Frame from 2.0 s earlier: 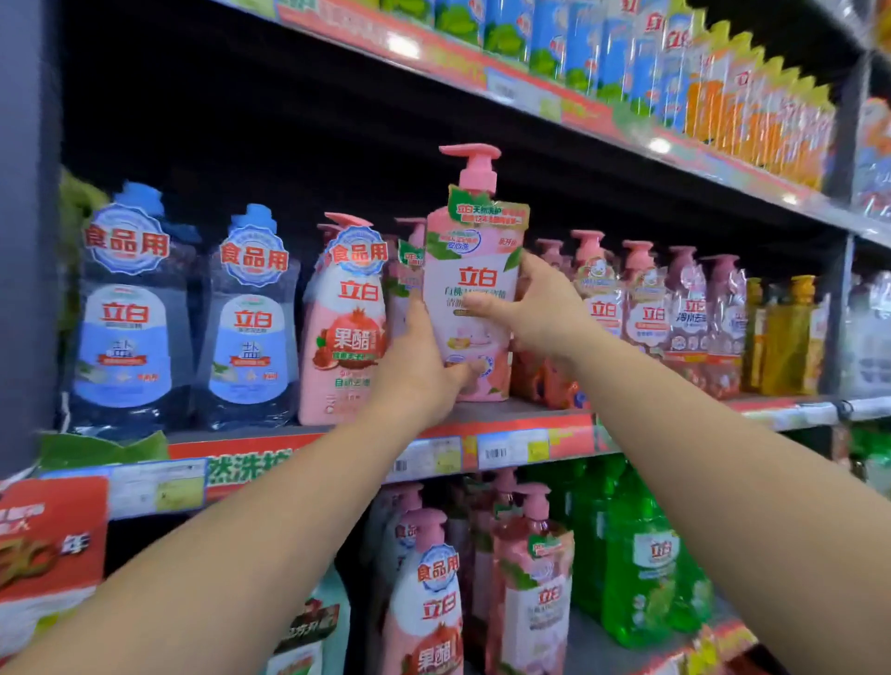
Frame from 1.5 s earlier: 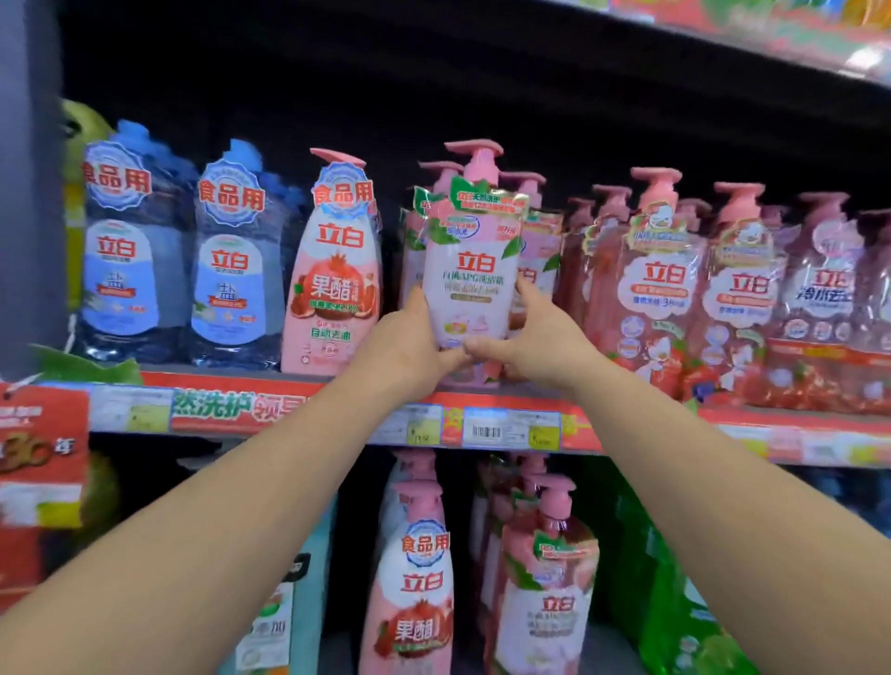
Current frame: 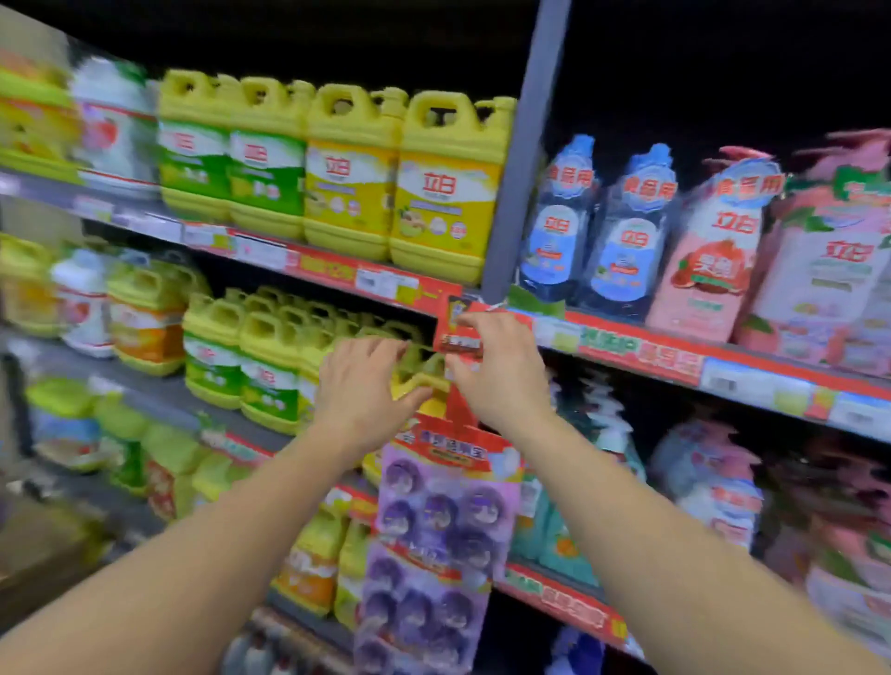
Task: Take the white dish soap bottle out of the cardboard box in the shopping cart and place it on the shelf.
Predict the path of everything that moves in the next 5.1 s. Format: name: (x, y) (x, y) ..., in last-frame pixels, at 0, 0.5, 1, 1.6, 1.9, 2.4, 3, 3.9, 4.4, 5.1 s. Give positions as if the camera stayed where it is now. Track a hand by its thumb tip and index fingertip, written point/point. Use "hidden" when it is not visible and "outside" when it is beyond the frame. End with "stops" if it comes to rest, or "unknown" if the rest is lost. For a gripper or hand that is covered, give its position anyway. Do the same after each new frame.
white and pink peach dish soap pump bottle: hidden outside outside outside outside outside outside (826, 433) outside outside
left hand: (433, 393)/(401, 362) outside outside outside outside outside outside (754, 575)/(718, 448) outside outside/(884, 335)
right hand: (448, 359)/(460, 325) outside outside outside outside outside outside (798, 476)/(841, 450) outside outside

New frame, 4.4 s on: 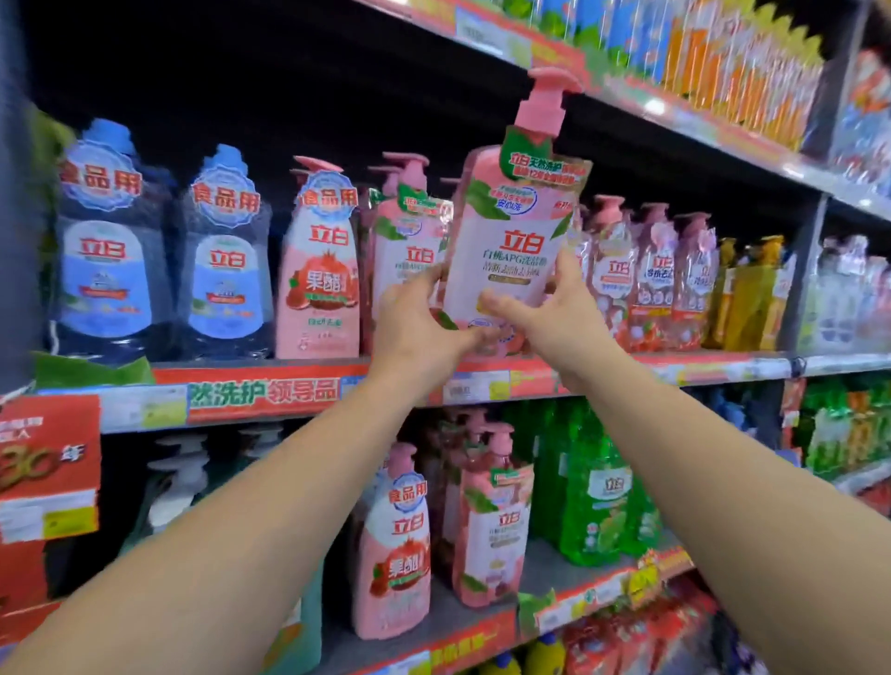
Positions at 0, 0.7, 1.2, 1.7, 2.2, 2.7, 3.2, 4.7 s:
white and pink peach dish soap pump bottle: (512, 234) (488, 270) (488, 269) (475, 272) stops
left hand: (511, 327)/(460, 270) (493, 331)/(456, 319) (459, 348)/(418, 309) (458, 389)/(419, 321) (458, 392)/(411, 322) (67, 512)/outside unknown
right hand: (486, 302)/(516, 259) (481, 303)/(501, 287) (480, 335)/(476, 313) (466, 337)/(453, 323) (459, 337)/(448, 320) (125, 497)/(111, 444) unknown

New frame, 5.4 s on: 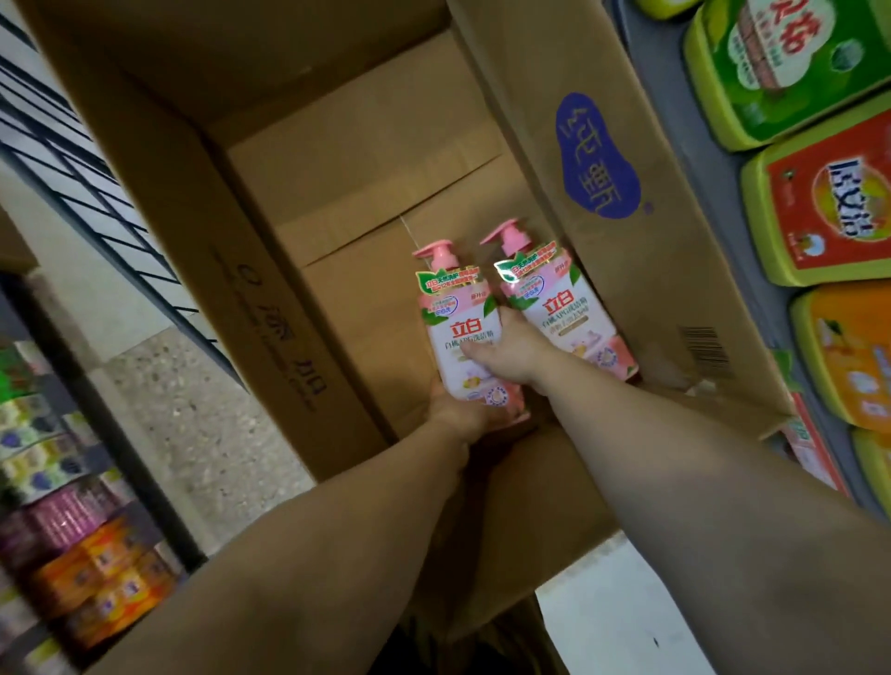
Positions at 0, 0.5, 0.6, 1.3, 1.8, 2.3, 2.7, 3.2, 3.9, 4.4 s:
white and pink peach dish soap pump bottle: (468, 341) (576, 257) (701, 253) hidden hidden hidden hidden hidden hidden hidden
left hand: (517, 410)/(485, 379) (567, 409)/(538, 283) (625, 424)/(604, 254) unknown
right hand: (456, 346)/(473, 327) (546, 274)/(604, 229) (639, 281)/(727, 226) unknown

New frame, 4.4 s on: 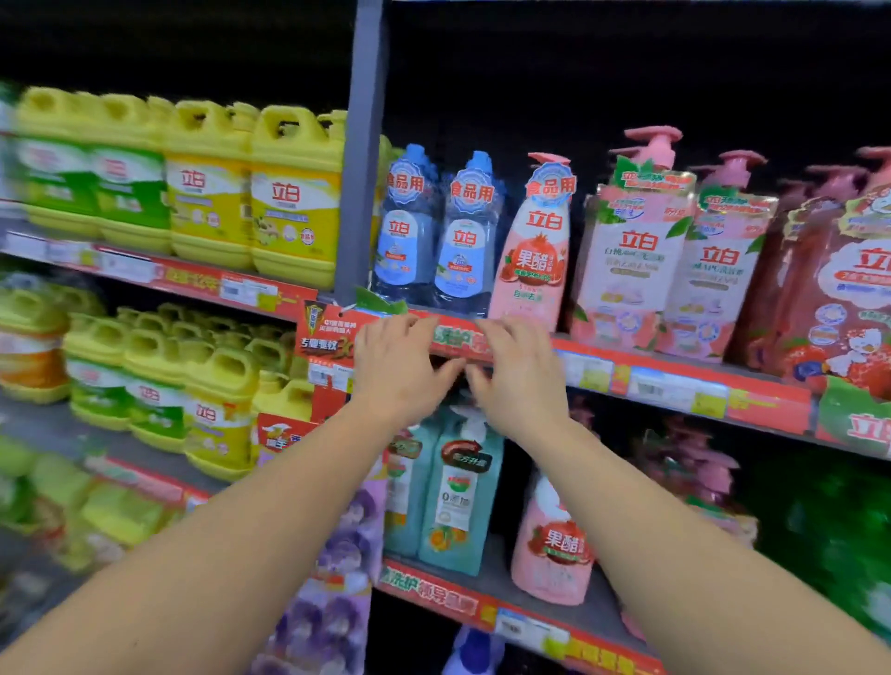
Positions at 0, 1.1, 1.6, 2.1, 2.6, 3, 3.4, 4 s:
white and pink peach dish soap pump bottle: outside outside outside outside outside outside outside (247, 423)
left hand: (461, 357)/(433, 317) outside outside outside outside outside outside (210, 536)/(221, 465)
right hand: (469, 366)/(481, 321) outside outside outside outside outside outside (209, 484)/(280, 425)

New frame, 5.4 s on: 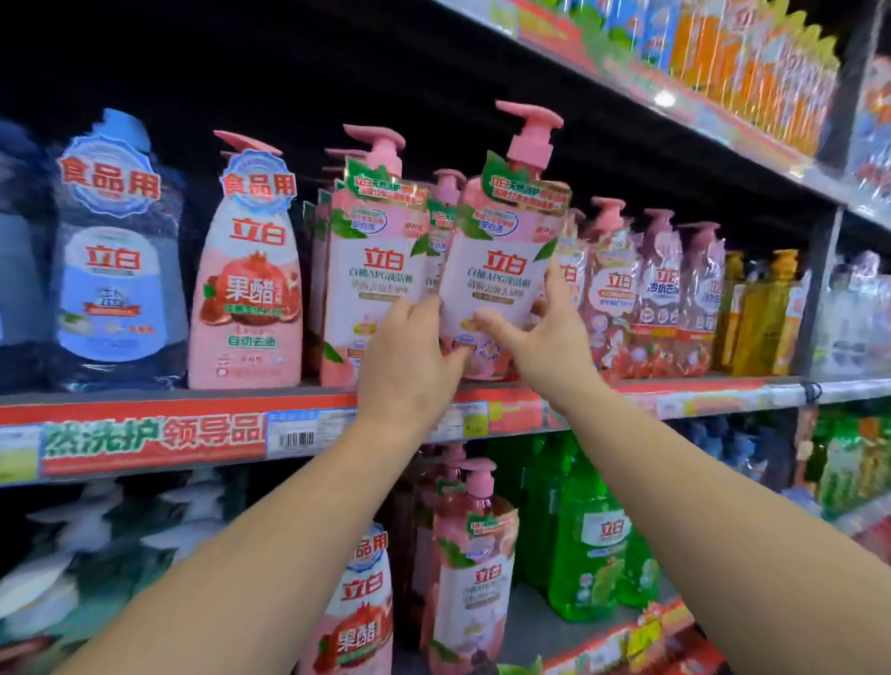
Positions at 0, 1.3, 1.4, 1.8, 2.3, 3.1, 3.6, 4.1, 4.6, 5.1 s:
white and pink peach dish soap pump bottle: (501, 257) (459, 278) stops
translucent pink teardrop dish soap pump bottle: (657, 295) (657, 295) (657, 295) (657, 295) (657, 295) (665, 296) (634, 296) (634, 297) (633, 295) (659, 297)
translucent pink teardrop dish soap pump bottle: (699, 301) (699, 301) (699, 301) (699, 301) (699, 301) (713, 302) (688, 302) (695, 303) (704, 302) (724, 303)
left hand: (474, 345)/(443, 302) (441, 365)/(391, 312) (451, 384)/(411, 333) (460, 389)/(414, 344) (610, 402)/(556, 337) (701, 354)/(648, 311) (682, 344)/(603, 298) (676, 345)/(617, 319) (676, 328)/(618, 296) (695, 323)/(661, 284)
right hand: (474, 319)/(516, 263) (459, 360)/(482, 278) (464, 360)/(467, 301) (476, 363)/(468, 320) (605, 380)/(605, 338) (714, 357)/(720, 332) (693, 356)/(685, 335) (701, 357)/(678, 343) (702, 356)/(680, 340) (724, 323)/(714, 315)

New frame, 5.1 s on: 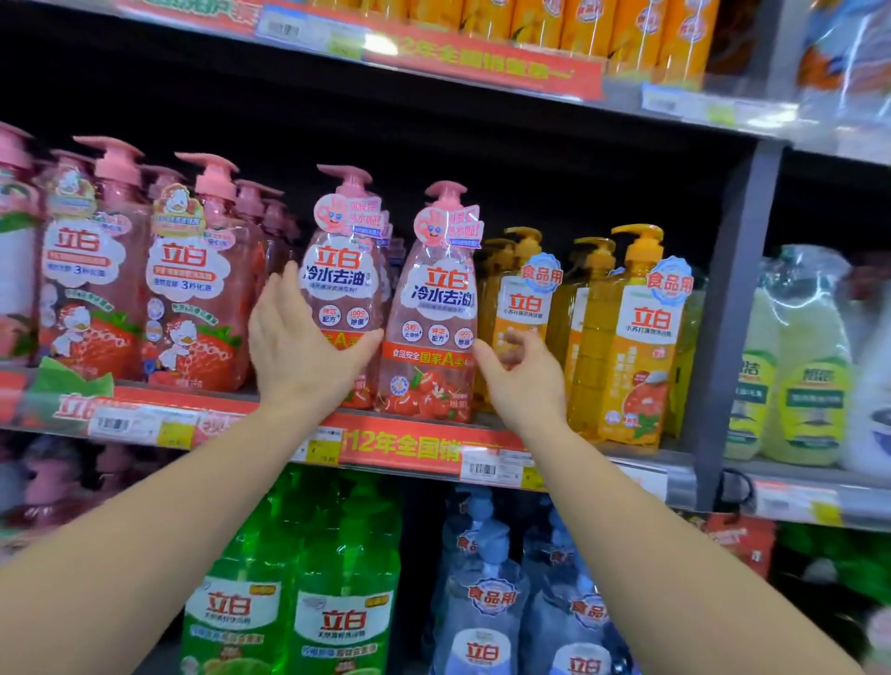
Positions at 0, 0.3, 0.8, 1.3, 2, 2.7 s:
left hand: (378, 328)/(284, 264) (424, 348)/(364, 275) (473, 382)/(448, 300) (472, 384)/(455, 299) (462, 386)/(452, 302) (530, 406)/(519, 342)
right hand: (475, 337)/(509, 329) (480, 355)/(555, 330) (483, 350)/(554, 331) (481, 353)/(559, 308) (489, 360)/(581, 310) (587, 404)/(663, 370)

